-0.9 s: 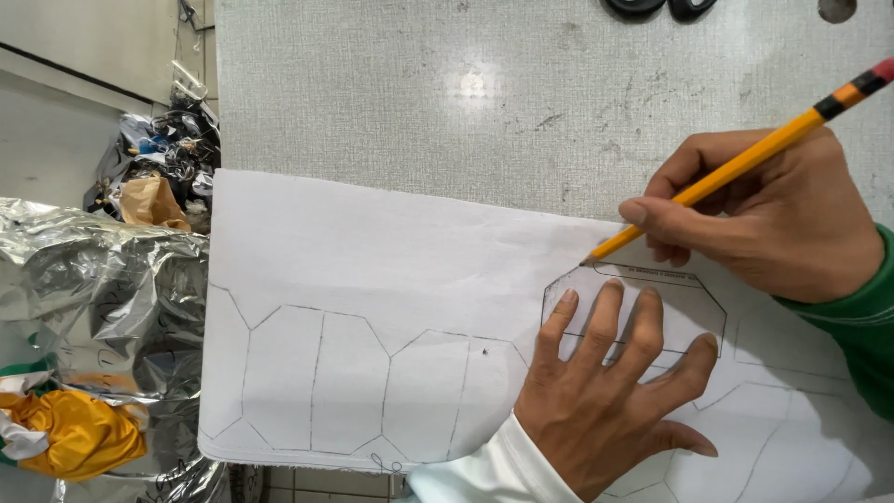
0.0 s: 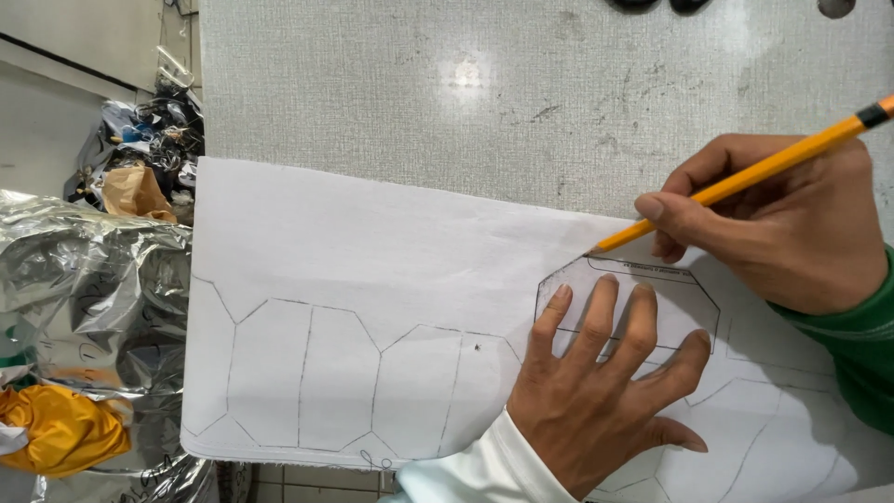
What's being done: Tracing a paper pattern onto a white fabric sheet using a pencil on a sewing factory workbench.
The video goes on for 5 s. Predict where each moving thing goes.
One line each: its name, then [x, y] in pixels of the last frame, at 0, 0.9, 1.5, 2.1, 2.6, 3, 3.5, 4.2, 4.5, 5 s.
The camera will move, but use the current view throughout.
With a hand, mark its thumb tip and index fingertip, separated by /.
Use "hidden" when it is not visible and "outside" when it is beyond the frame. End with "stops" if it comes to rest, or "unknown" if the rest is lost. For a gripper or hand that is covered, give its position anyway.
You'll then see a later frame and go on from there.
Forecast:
yellow pencil: [743, 179] [808, 253] [869, 274] [886, 295] [864, 294] [869, 325] [871, 396] [882, 420] outside [827, 496]
left hand: [731, 455]/[692, 335] [733, 448]/[703, 334] [738, 452]/[706, 335] [726, 447]/[710, 338] [733, 449]/[710, 341] [733, 449]/[713, 337] [723, 444]/[711, 338] [741, 463]/[713, 339] [755, 433]/[724, 340] [663, 367]/[732, 341]
right hand: [635, 205]/[665, 213] [705, 241]/[723, 262] [748, 256]/[768, 276] [785, 273]/[793, 273] [740, 280]/[758, 271] [770, 300]/[775, 284] [797, 374]/[787, 344] [820, 396]/[817, 359] [826, 394]/[825, 357] [776, 417]/[782, 400]

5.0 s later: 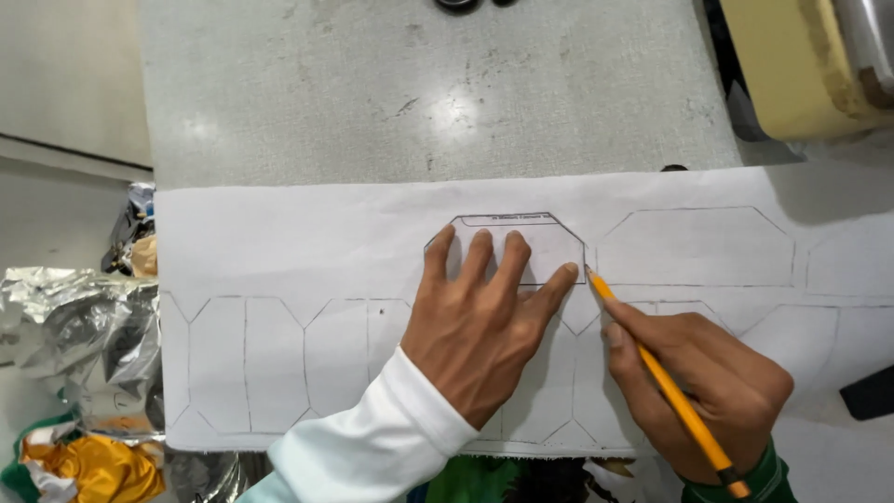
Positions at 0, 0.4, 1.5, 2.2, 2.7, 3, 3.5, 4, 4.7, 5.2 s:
yellow pencil: [664, 381] [651, 363] [637, 393] [706, 394] [634, 379] [550, 373] [563, 367] [621, 361] [655, 351] [674, 334]
left hand: [525, 297]/[572, 262] [539, 293]/[574, 259] [535, 274]/[549, 267] [551, 280]/[519, 288] [522, 259]/[524, 281] [522, 269]/[526, 294] [528, 282]/[527, 298] [526, 273]/[527, 291] [543, 280]/[531, 290] [537, 286]/[551, 284]
right hand: [617, 321]/[619, 305] [613, 298]/[613, 282] [610, 334]/[605, 316] [671, 364]/[652, 343] [594, 369]/[598, 352] [489, 346]/[483, 321] [494, 334]/[490, 315] [564, 341]/[545, 312] [598, 341]/[578, 317] [624, 325]/[610, 308]

